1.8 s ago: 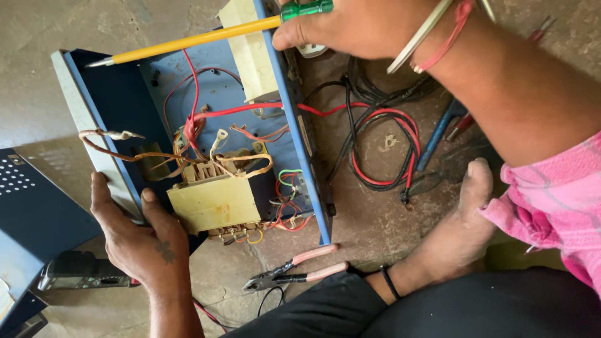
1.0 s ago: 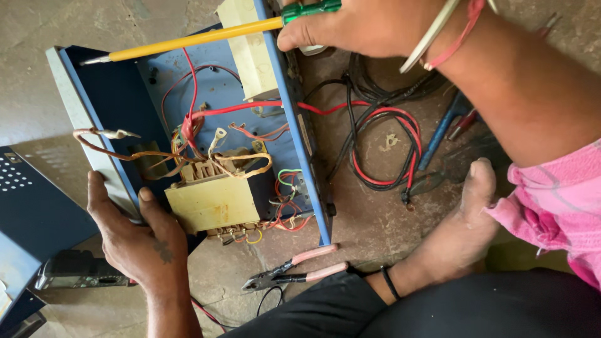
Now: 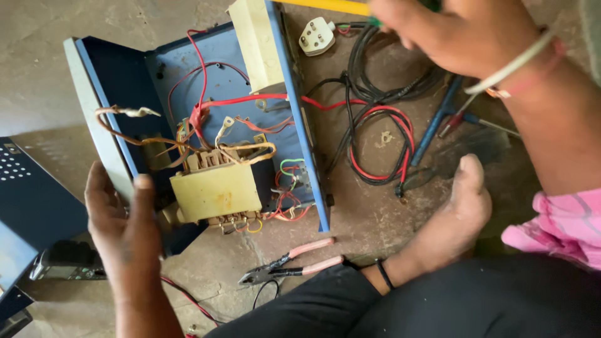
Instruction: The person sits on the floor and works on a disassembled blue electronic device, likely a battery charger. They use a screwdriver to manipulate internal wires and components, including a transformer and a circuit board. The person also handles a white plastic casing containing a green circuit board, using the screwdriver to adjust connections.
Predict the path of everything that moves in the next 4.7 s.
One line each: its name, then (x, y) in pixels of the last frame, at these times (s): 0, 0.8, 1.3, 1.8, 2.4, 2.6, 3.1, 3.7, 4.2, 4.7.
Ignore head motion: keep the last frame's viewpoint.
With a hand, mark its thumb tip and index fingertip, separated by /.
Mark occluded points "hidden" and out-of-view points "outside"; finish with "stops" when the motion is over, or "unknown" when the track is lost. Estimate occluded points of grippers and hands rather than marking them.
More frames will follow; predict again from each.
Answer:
yellow screwdriver with green handle: (343, 7) outside outside stops
white plastic casing with green circuit board: (99, 127) (103, 178) (84, 182) (76, 185) (2, 223) (24, 205) outside (65, 176) (89, 184) (30, 198)
blue metal chassis with transformer: (211, 127) (211, 127) (227, 122) (238, 108) (236, 101) (222, 126) (211, 131) stops
left hand: (135, 181)/(97, 165) (123, 212)/(102, 187) (82, 196)/(102, 176) (79, 210)/(89, 186) (33, 245)/(36, 229) (37, 225)/(57, 201) (51, 217)/(32, 212) (76, 197)/(91, 181) (90, 204)/(109, 186) (31, 217)/(57, 186)
right hand: (388, 8)/(397, 19) (485, 36)/(527, 9) (320, 168)/(341, 128) (340, 148)/(336, 126) (326, 152)/(338, 128) (305, 178)/(312, 132) (245, 255)/(215, 224) (249, 234)/(233, 215) (247, 240)/(211, 221) (255, 249)/(247, 241)

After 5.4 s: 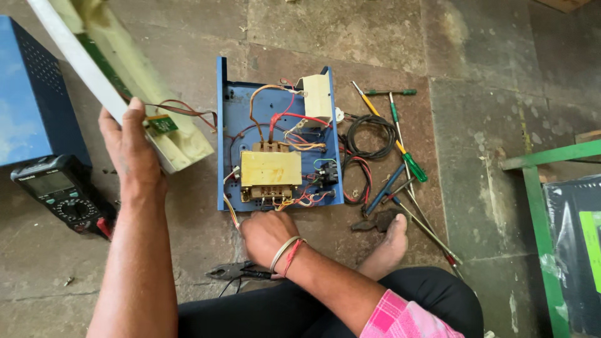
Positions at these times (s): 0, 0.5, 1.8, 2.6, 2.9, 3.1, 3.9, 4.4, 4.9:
white plastic casing with green circuit board: (127, 80) (104, 77) (67, 88) outside (179, 102) (278, 178) (332, 189) (320, 190) (320, 199)
blue metal chassis with transformer: (279, 139) (279, 139) (275, 145) (348, 148) stops
left hand: (134, 105)/(119, 93) (130, 103)/(84, 89) (75, 100)/(64, 93) outside (134, 178)/(182, 138) (232, 227)/(263, 195) (309, 260)/(308, 182) (322, 225)/(310, 188) (296, 207)/(296, 178)
right hand: (249, 237)/(253, 235) (240, 229)/(247, 219) (241, 158)/(228, 156) (259, 166)/(253, 145) (349, 225)/(340, 210) (351, 222)/(335, 209) (374, 256)/(395, 207) (364, 310)/(343, 283) (371, 313)/(350, 278)

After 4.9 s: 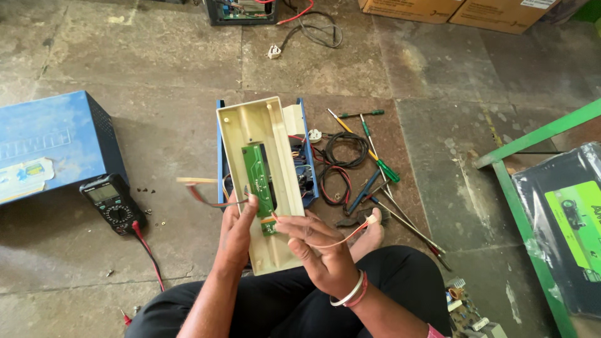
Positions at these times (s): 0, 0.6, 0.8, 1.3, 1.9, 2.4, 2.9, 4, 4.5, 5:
white plastic casing with green circuit board: (263, 184) (253, 181) (245, 179) (241, 181) (244, 185) (241, 186) (245, 187) (249, 185) (268, 193) (266, 196)
left hand: (254, 198)/(256, 181) (215, 194)/(254, 185) (210, 196)/(250, 190) (207, 198)/(248, 186) (209, 200)/(247, 187) (210, 199)/(248, 188) (208, 200)/(247, 187) (246, 210)/(242, 187) (252, 197)/(270, 195) (248, 199)/(273, 202)
right hand: (289, 243)/(278, 227) (275, 274)/(267, 257) (263, 291)/(255, 276) (261, 298)/(254, 283) (276, 279)/(268, 270) (268, 299)/(261, 279) (270, 297)/(264, 276) (295, 234)/(292, 207) (308, 213)/(296, 205) (306, 215)/(293, 208)

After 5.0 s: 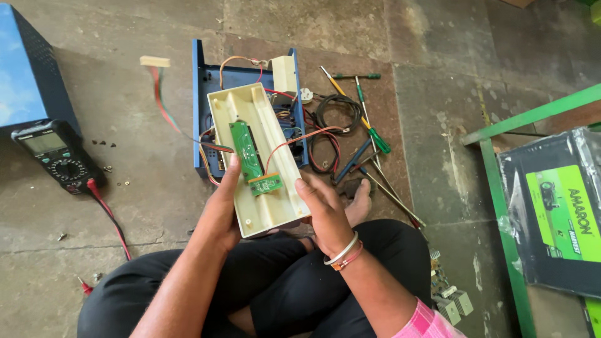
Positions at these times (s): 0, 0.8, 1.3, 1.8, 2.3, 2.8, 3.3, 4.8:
left hand: (235, 159)/(263, 164) (228, 162)/(259, 162) (229, 162)/(259, 165) (234, 166)/(260, 165) (222, 178)/(249, 169) (227, 177)/(254, 171) (228, 176)/(252, 167) (225, 182)/(251, 170)
right hand: (300, 183)/(286, 173) (295, 184)/(286, 169) (290, 186)/(281, 176) (294, 187)/(284, 174) stops

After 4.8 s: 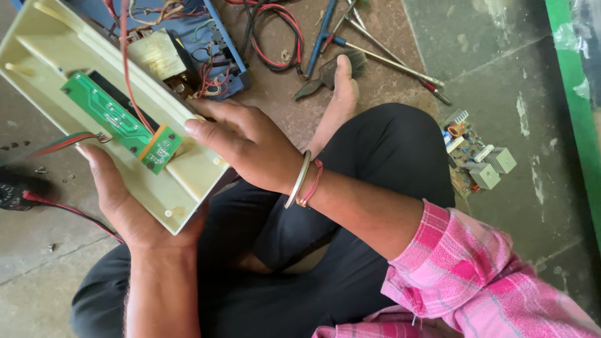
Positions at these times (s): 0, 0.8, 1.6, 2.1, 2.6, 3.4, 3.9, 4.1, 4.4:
yellow screwdriver with green handle: outside outside outside outside outside (179, 284) (180, 256) (177, 251) (173, 243)
white plastic casing with green circuit board: (116, 105) (116, 115) outside outside outside outside outside outside outside
left hand: (80, 151)/(128, 109) (86, 153)/(139, 117) (77, 141)/(90, 100) (62, 139)/(48, 98) (83, 147)/(32, 95) (39, 148)/(0, 130) (7, 143)/outside outside (5, 140)/outside
right hand: (191, 126)/(174, 107) (191, 125)/(176, 106) (234, 54)/(222, 43) outside outside (406, 319)/(345, 282) (395, 317)/(357, 288) unknown

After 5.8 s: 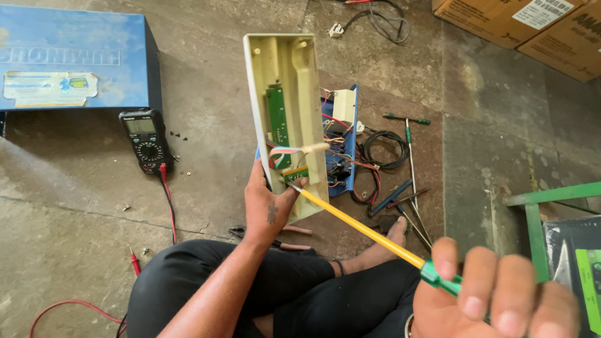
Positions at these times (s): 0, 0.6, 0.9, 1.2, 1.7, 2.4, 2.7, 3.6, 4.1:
yellow screwdriver with green handle: (390, 245) (409, 238) (409, 241) (415, 237) (423, 247) (430, 245) (425, 250) (485, 298) (424, 265)
white plastic casing with green circuit board: (287, 125) (289, 123) (294, 126) (301, 126) (301, 131) (307, 129) (304, 130) (316, 137) (317, 138)
left hand: (302, 179)/(281, 154) (304, 181)/(284, 155) (304, 182)/(284, 155) (307, 183)/(288, 154) (307, 185)/(294, 156) (308, 190)/(299, 156) (303, 189)/(297, 158) (299, 190)/(302, 160) (306, 190)/(306, 164)
right hand: (571, 324)/(539, 335) outside/(560, 299) outside/(553, 304) (597, 337)/(560, 306) outside/(549, 315) outside/(573, 305) outside/(566, 306) outside (489, 227)/(459, 222)

